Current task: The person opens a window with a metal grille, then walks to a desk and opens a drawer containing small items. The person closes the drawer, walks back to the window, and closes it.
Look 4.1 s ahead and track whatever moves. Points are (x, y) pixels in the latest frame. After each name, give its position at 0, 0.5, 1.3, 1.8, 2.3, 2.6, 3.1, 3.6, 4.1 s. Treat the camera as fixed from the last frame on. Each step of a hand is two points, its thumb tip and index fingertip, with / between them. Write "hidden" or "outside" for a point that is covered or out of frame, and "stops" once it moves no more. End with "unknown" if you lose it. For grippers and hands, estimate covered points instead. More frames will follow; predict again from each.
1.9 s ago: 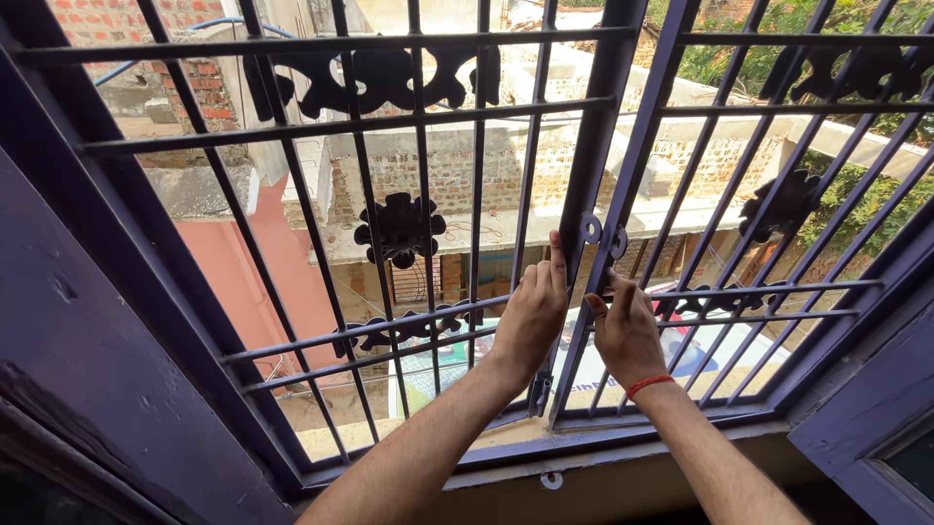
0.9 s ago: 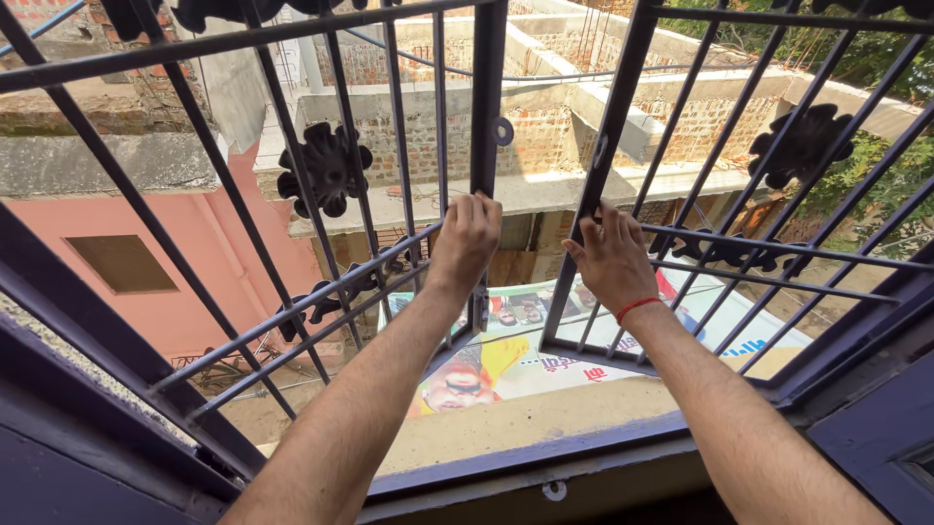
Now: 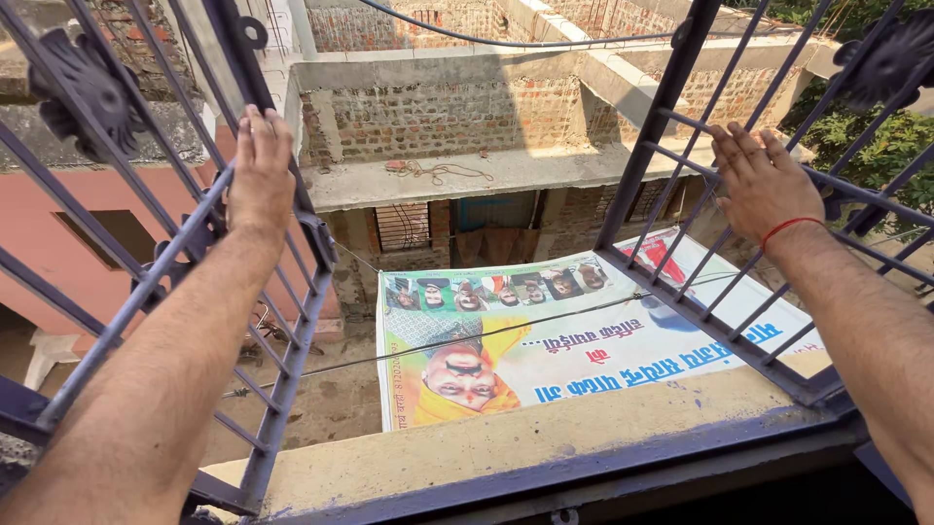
purple metal window grille panel: (91, 102) (55, 135) (27, 100) (24, 134) (24, 134) (24, 134) (24, 134) (24, 134) hidden
purple metal window grille panel: (868, 80) (870, 84) (915, 63) (926, 57) outside stops
left hand: (248, 188)/(255, 156) (220, 226)/(204, 159) (212, 212)/(204, 157) (322, 192)/(328, 147) (410, 234)/(403, 197) (452, 300)/(447, 254) outside/(500, 466) unknown
right hand: (719, 201)/(716, 145) (795, 200)/(786, 139) (768, 209)/(795, 144) (708, 200)/(729, 150) (640, 247)/(652, 193) (654, 316)/(664, 251) outside/(817, 457) outside unknown

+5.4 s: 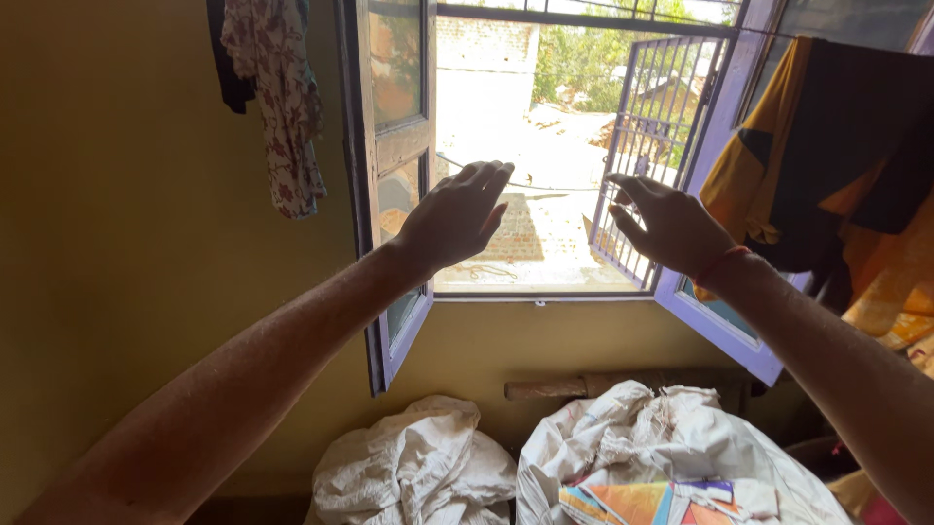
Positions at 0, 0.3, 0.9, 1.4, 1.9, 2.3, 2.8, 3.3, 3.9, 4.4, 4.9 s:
left hand: (503, 206)/(503, 165) (516, 207)/(514, 172) (536, 197)/(532, 167) (616, 222)/(616, 198) (831, 288)/(836, 252) outside unknown
right hand: (613, 209)/(610, 175) (626, 203)/(623, 169) (638, 197)/(636, 169) (733, 243)/(728, 211) outside outside unknown

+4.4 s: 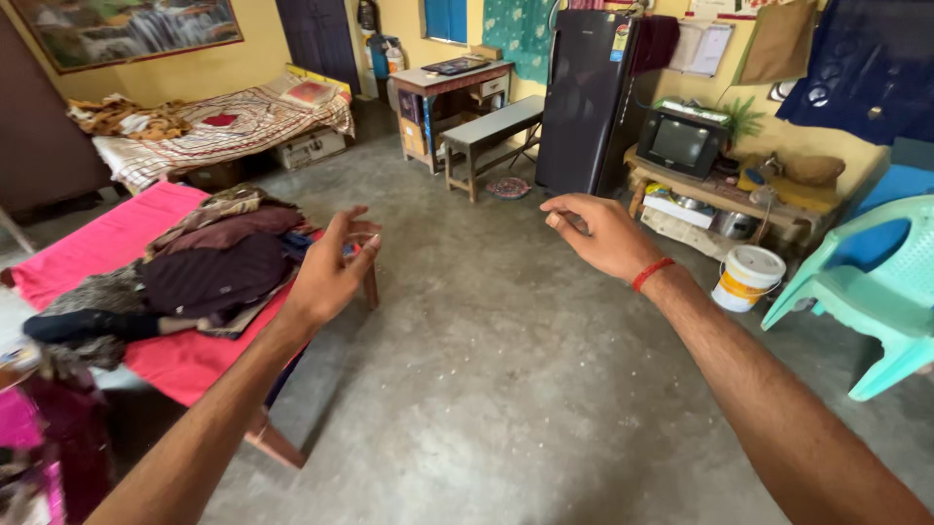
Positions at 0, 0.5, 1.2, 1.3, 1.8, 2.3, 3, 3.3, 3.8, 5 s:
left hand: (376, 242)/(366, 210) (441, 165)/(437, 153) (448, 174)/(448, 167) (444, 170)/(443, 163) (428, 162)/(427, 160) (417, 131)/(416, 131) (398, 98)/(396, 99) (389, 82)/(388, 82) (395, 70)/(395, 70) (412, 44)/(413, 44)
right hand: (550, 219)/(546, 207) (574, 142)/(570, 136) (550, 159)/(543, 160) (545, 159)/(539, 160) (515, 146)/(511, 149) (496, 121)/(493, 124) (462, 95)/(459, 98) (449, 82)/(446, 85) (442, 72)/(440, 75) (446, 49)/(446, 51)

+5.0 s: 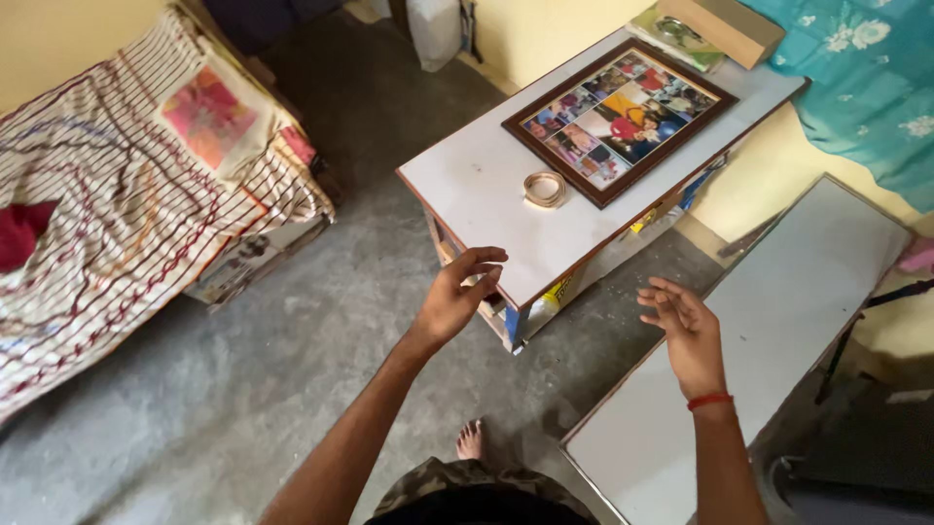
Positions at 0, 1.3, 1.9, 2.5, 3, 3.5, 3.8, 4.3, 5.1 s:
left hand: (497, 276)/(503, 257) (659, 105)/(660, 95) (644, 96)/(642, 87) (672, 88)/(661, 80) (660, 105)/(649, 97) (705, 127)/(698, 113) (738, 140)/(731, 125) (730, 160)/(727, 142) (671, 183)/(684, 162)
right hand: (660, 295)/(651, 281) (791, 147)/(778, 145) (766, 112)/(752, 115) (726, 93)/(714, 93) (685, 97)/(675, 92) (727, 114)/(719, 106) (760, 126)/(751, 117) (794, 134)/(784, 126) (693, 167)/(689, 167)

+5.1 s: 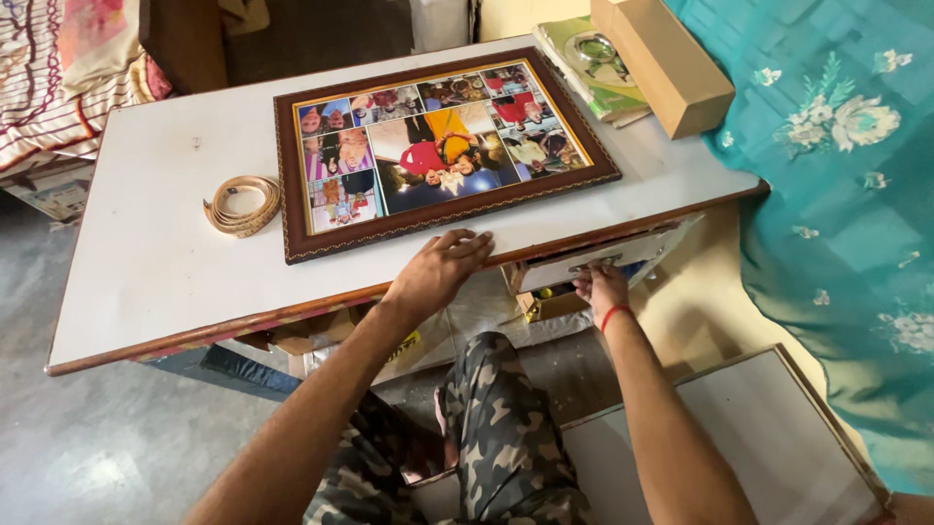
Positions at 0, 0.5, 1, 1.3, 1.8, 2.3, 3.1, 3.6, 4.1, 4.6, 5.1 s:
wooden desk drawer with small items: (593, 261) (593, 260) (596, 269) (610, 290) (618, 315) (625, 321) (625, 326) stops
right hand: (592, 263)/(589, 261) (591, 263)/(594, 256) (607, 298)/(608, 292) (631, 347)/(633, 344) (651, 395)/(651, 391) (663, 413)/(665, 413) (665, 430)/(664, 425) (667, 428)/(667, 425) (673, 428)/(671, 429) stops

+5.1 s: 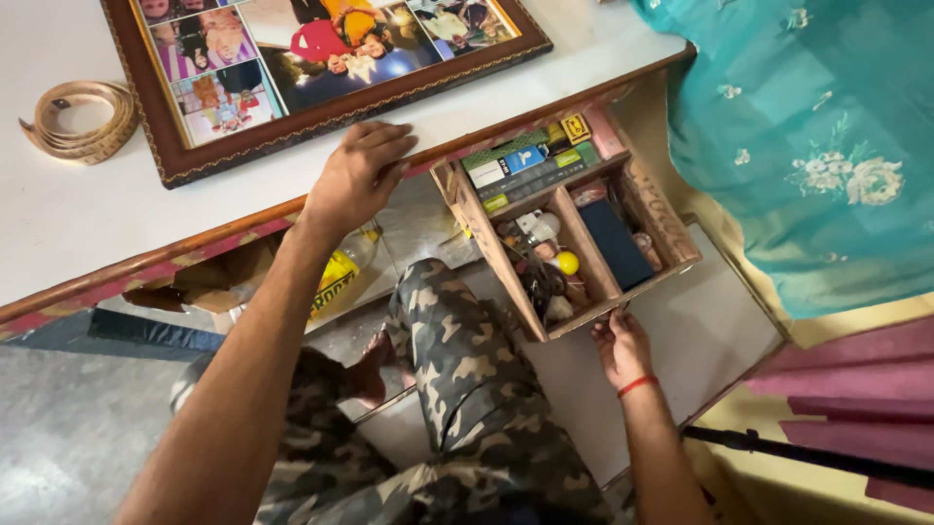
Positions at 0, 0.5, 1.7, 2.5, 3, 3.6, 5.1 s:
wooden desk drawer with small items: (569, 219) (567, 219) (566, 225) (570, 216) (553, 197) (534, 163) (520, 159)
left hand: (403, 167)/(412, 141) (407, 167)/(417, 137) (433, 164)/(438, 121) stops
right hand: (616, 310)/(612, 313) (613, 312)/(612, 315) (614, 311)/(604, 315) (621, 296)/(607, 299) (594, 257)/(584, 265) (550, 187)/(542, 200) (527, 150)/(525, 169)

